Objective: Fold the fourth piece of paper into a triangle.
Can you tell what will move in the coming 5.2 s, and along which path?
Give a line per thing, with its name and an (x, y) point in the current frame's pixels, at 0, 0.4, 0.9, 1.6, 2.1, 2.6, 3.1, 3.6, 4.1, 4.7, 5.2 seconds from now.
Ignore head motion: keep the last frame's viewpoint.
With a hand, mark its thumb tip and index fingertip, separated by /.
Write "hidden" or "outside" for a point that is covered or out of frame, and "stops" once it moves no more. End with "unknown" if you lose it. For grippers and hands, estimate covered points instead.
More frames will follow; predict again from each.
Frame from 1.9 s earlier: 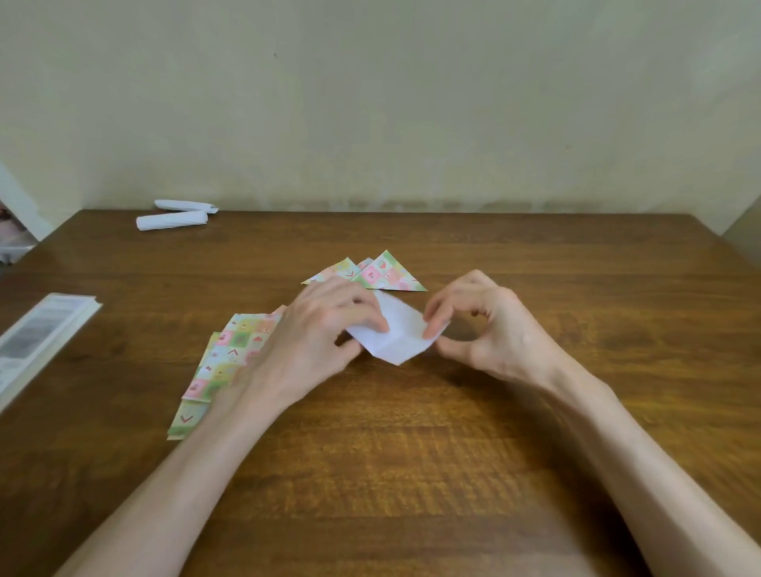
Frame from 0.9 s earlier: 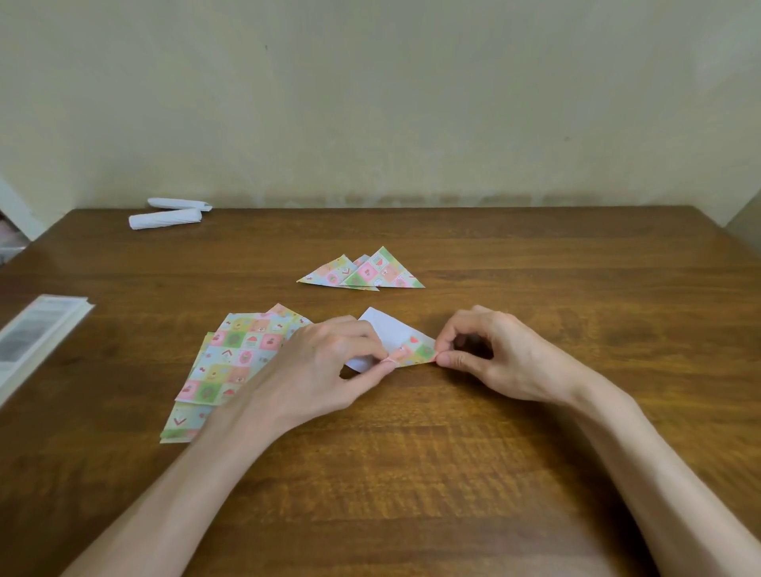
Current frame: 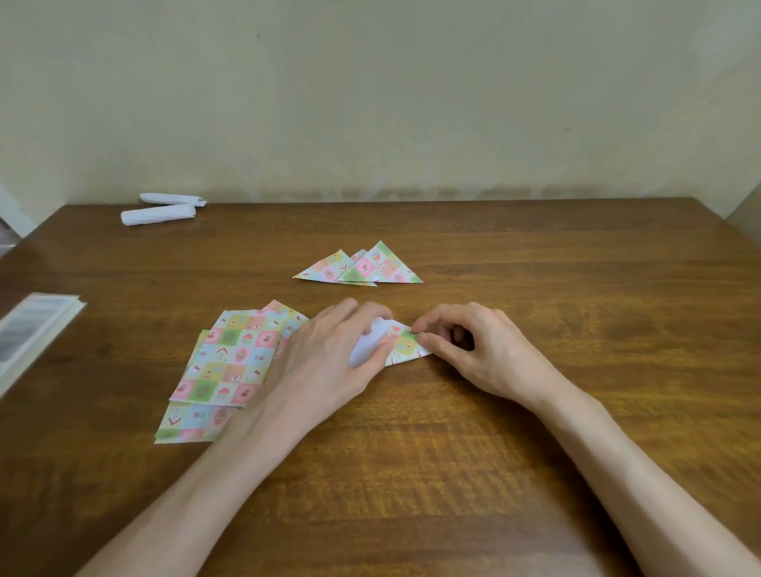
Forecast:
left hand: (393, 341)/(391, 326) (387, 344)/(394, 339) (389, 342)/(401, 332) (389, 343)/(401, 332) (389, 342)/(401, 332) (390, 340)/(401, 330) (389, 336)/(400, 325) (391, 337)/(402, 325) (395, 321)/(386, 335) (394, 332)/(403, 323) (394, 333)/(403, 322)
right hand: (423, 336)/(417, 334) (422, 332)/(416, 328) (423, 332)/(418, 326) (424, 330)/(416, 325) (423, 327)/(408, 319) (424, 326)/(409, 320) (423, 326)/(407, 319) (423, 325)/(406, 319) (422, 328)/(409, 319) (425, 328)/(417, 312) (453, 334)/(433, 300)

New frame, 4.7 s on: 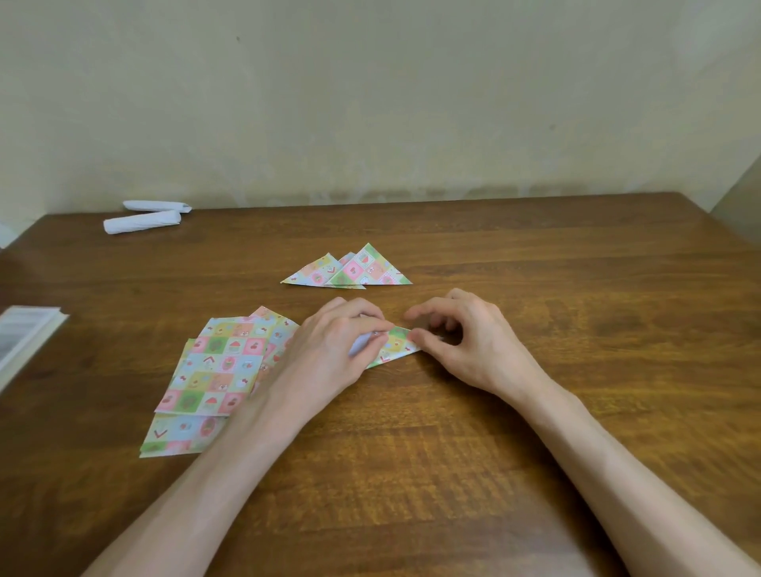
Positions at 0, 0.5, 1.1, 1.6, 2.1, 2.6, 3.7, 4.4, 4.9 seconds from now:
left hand: (383, 335)/(392, 325) (383, 335)/(392, 324) (383, 336)/(391, 325) (380, 334)/(389, 326) (380, 334)/(391, 325) (381, 335)/(391, 324) (380, 334)/(389, 326) (380, 340)/(372, 307) (377, 343)/(375, 318)
right hand: (414, 330)/(406, 314) (443, 335)/(422, 302) (432, 348)/(424, 322) (434, 336)/(425, 331) (430, 336)/(423, 320) (426, 335)/(423, 304) (428, 331)/(433, 334) (422, 335)/(428, 331) (411, 337)/(412, 324)

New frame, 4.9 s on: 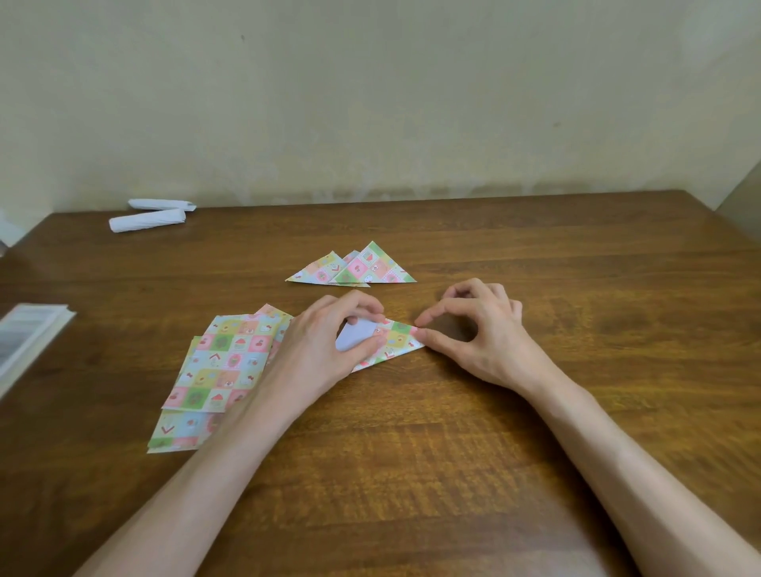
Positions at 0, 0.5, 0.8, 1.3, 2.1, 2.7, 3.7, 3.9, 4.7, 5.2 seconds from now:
left hand: (381, 340)/(379, 316) (383, 338)/(387, 329) (389, 345)/(392, 339) (392, 351)/(394, 336) (377, 356)/(386, 343) (374, 365)/(386, 341) (362, 370)/(378, 336) (368, 367)/(385, 342) (369, 359)/(386, 341) (369, 358)/(385, 340)
right hand: (415, 334)/(416, 322) (414, 335)/(406, 329) (410, 337)/(408, 331) (395, 343)/(414, 334) (385, 354)/(419, 338) (373, 361)/(412, 336) (368, 363)/(409, 334) (377, 359)/(409, 334) (399, 347)/(408, 295) (421, 336)/(420, 288)

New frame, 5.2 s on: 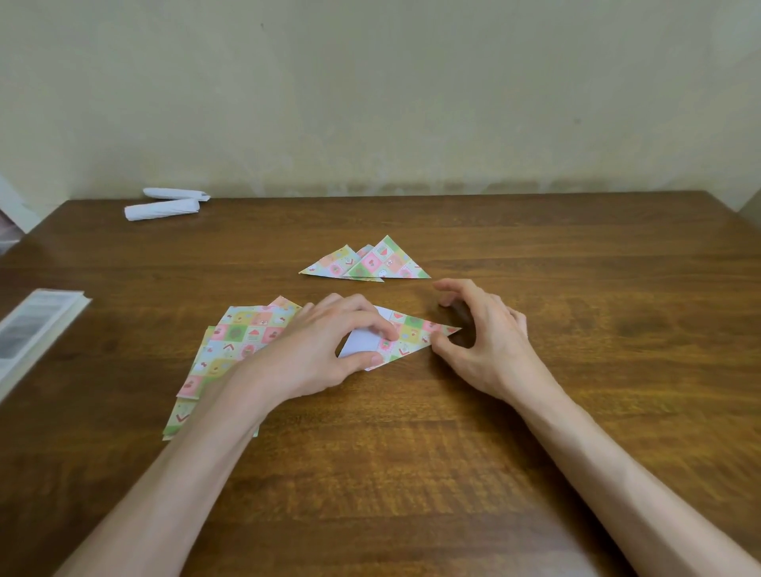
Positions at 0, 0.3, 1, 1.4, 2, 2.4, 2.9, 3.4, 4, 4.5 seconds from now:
left hand: (382, 353)/(400, 335) (382, 354)/(398, 338) (383, 354)/(399, 338) (382, 362)/(400, 335) (380, 363)/(400, 335) (375, 363)/(401, 337) (375, 359)/(387, 338) (401, 358)/(409, 348) (405, 371)/(414, 365) (401, 385)/(401, 378)
right hand: (436, 332)/(436, 284) (446, 330)/(443, 282) (460, 315)/(451, 279) (384, 362)/(403, 295) (421, 341)/(420, 279) (468, 329)/(435, 277) (420, 338)/(413, 335) (410, 341)/(419, 342) (404, 361)/(413, 353) (407, 363)/(407, 353)

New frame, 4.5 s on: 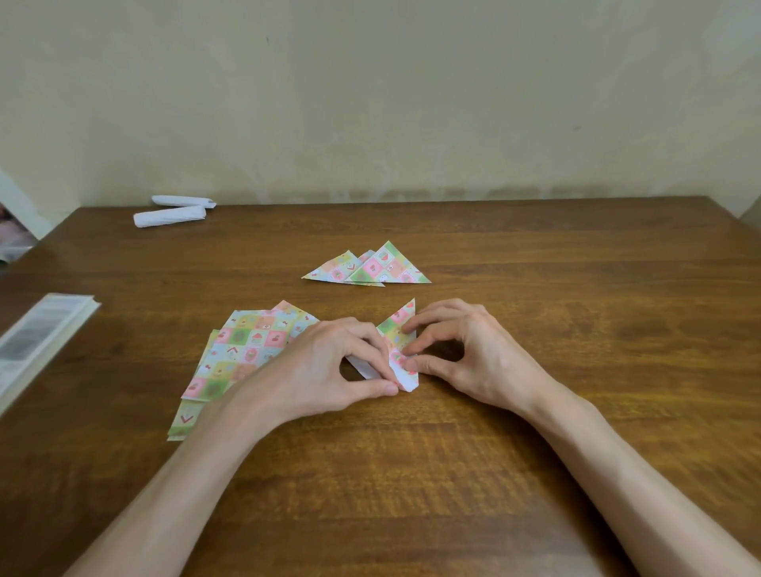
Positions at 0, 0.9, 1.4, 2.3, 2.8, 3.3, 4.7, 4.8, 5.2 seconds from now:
left hand: (400, 388)/(400, 381) (399, 374)/(397, 373) (395, 366)/(387, 369) (397, 374)/(383, 361) (398, 370)/(386, 366) (400, 373)/(387, 367) (388, 375)/(386, 356) (386, 378)/(385, 350) (387, 379)/(383, 338)
right hand: (407, 367)/(407, 357) (405, 373)/(404, 357) (403, 378)/(405, 357) (403, 379)/(403, 357) (407, 361)/(400, 358) (399, 378)/(395, 359) (395, 365)/(391, 348) (395, 365)/(391, 348) (387, 376)/(388, 319)

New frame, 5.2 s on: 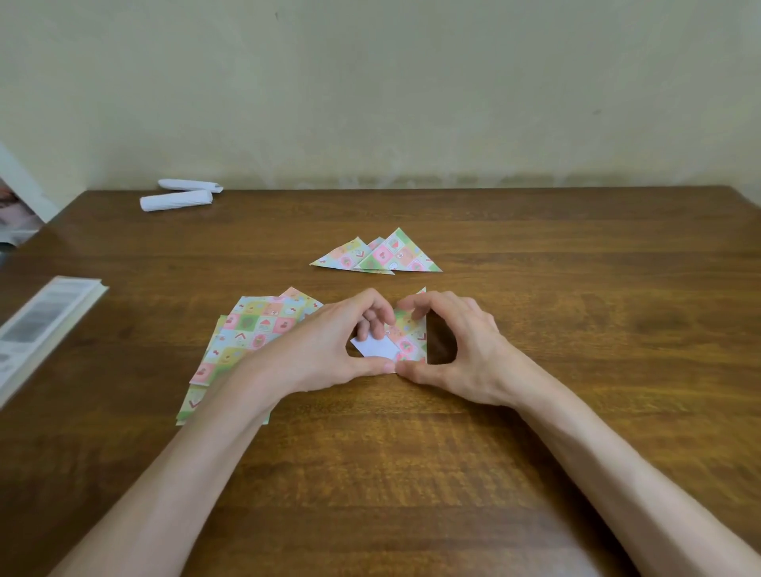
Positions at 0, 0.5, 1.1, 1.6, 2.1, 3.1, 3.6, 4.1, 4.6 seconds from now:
pastel patterned origami paper with white back: (402, 337) (400, 337) (400, 339) (401, 339) (405, 341) (417, 354) (408, 342) (403, 336) (417, 328)
left hand: (397, 367)/(393, 326) (390, 368)/(395, 325) (390, 367)/(397, 333) (388, 367)/(396, 335) (401, 369)/(402, 343) (409, 364)/(402, 348) (398, 356)/(390, 346) (395, 353)/(414, 331) (406, 382)/(412, 338)
right hand: (396, 365)/(398, 307) (391, 362)/(392, 304) (393, 363)/(389, 310) (423, 369)/(400, 308) (420, 368)/(400, 308) (402, 360)/(405, 313) (406, 348)/(421, 330) (411, 336)/(415, 312) (451, 322)/(437, 312)

